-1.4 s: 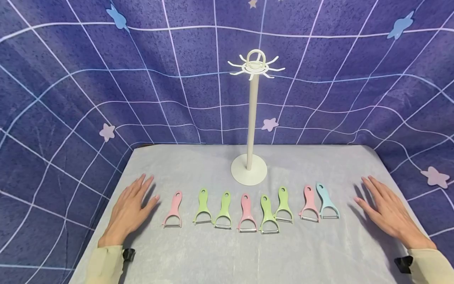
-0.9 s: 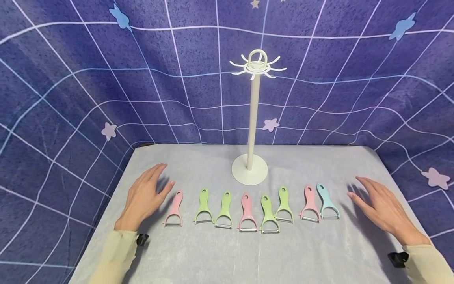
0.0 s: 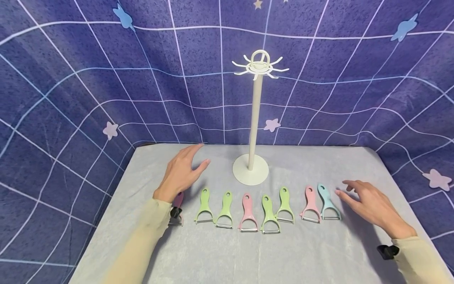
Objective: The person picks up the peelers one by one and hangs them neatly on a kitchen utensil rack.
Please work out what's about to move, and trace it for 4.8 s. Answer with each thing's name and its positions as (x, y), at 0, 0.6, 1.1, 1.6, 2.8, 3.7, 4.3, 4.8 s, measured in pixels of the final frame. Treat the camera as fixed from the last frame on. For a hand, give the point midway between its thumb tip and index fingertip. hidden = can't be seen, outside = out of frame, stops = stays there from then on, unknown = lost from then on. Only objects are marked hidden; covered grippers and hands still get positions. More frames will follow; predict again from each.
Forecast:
light blue peeler: (327, 202) (327, 202) (327, 202) (327, 200) (327, 199) (327, 191) (318, 183) (310, 172)
left hand: (202, 152) (229, 146) (242, 139) (252, 137) stops
right hand: (335, 187) (327, 194) (324, 202) (322, 205) (323, 205) (323, 198) (311, 189) (302, 177)

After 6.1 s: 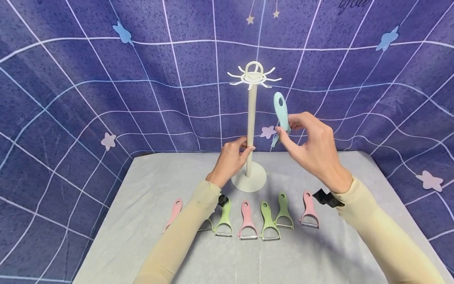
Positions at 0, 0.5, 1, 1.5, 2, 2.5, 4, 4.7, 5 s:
light blue peeler: (284, 122) (279, 111) (273, 108) (271, 109) (270, 110) (266, 110) stops
right hand: (277, 127) (271, 116) (266, 114) (264, 115) (264, 116) (267, 119) (291, 179) (302, 208) (303, 210)

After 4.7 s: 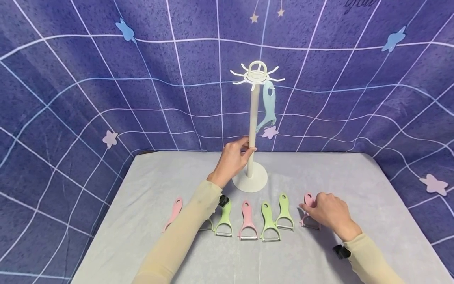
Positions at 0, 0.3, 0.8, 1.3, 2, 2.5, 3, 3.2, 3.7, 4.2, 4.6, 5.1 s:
pink peeler: (309, 210) (309, 208) (309, 208) (310, 208) (311, 207) (310, 206) (309, 198) (310, 195) (311, 177) (311, 158) (310, 139) (306, 113)
right hand: (304, 209) (305, 212) (304, 213) (305, 212) (307, 213) (306, 212) (304, 203) (304, 199) (304, 180) (302, 159) (302, 141) (298, 117)

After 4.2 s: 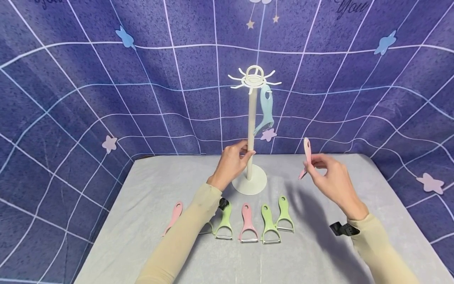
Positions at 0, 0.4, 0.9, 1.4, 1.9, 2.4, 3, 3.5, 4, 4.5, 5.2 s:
pink peeler: (309, 159) (307, 140) (302, 115) (289, 103) (279, 104) (277, 105) stops
right hand: (300, 161) (300, 142) (295, 119) (282, 107) (273, 105) (272, 107) (275, 111) (277, 136) (280, 159) (280, 174) (280, 190)

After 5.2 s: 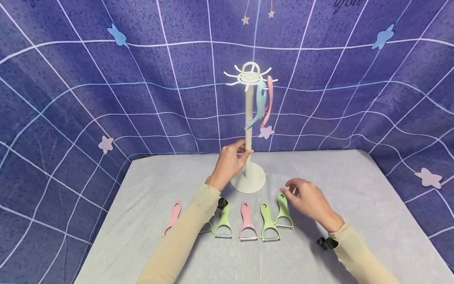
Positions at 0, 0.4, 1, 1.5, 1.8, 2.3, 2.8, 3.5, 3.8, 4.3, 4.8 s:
green peeler: (284, 211) (284, 211) (284, 211) (282, 208) (282, 207) (283, 208) (285, 207) (290, 202) (294, 196) (299, 176) (298, 160)
right hand: (278, 188) (281, 201) (280, 210) (279, 211) (279, 211) (281, 211) (283, 212) (287, 207) (290, 201) (292, 179) (293, 161)

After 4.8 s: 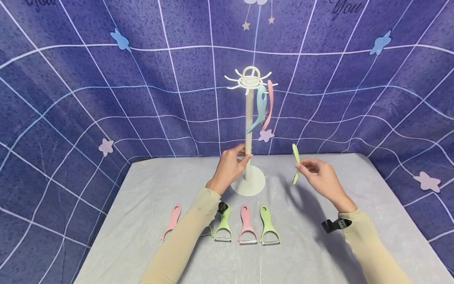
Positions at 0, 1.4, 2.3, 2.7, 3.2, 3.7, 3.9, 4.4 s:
green peeler: (298, 163) (291, 111) (279, 89) (275, 91) (274, 96) (273, 97) (273, 96) (267, 98)
right hand: (292, 164) (285, 113) (272, 92) (268, 93) (267, 96) (266, 98) (267, 98) (275, 108)

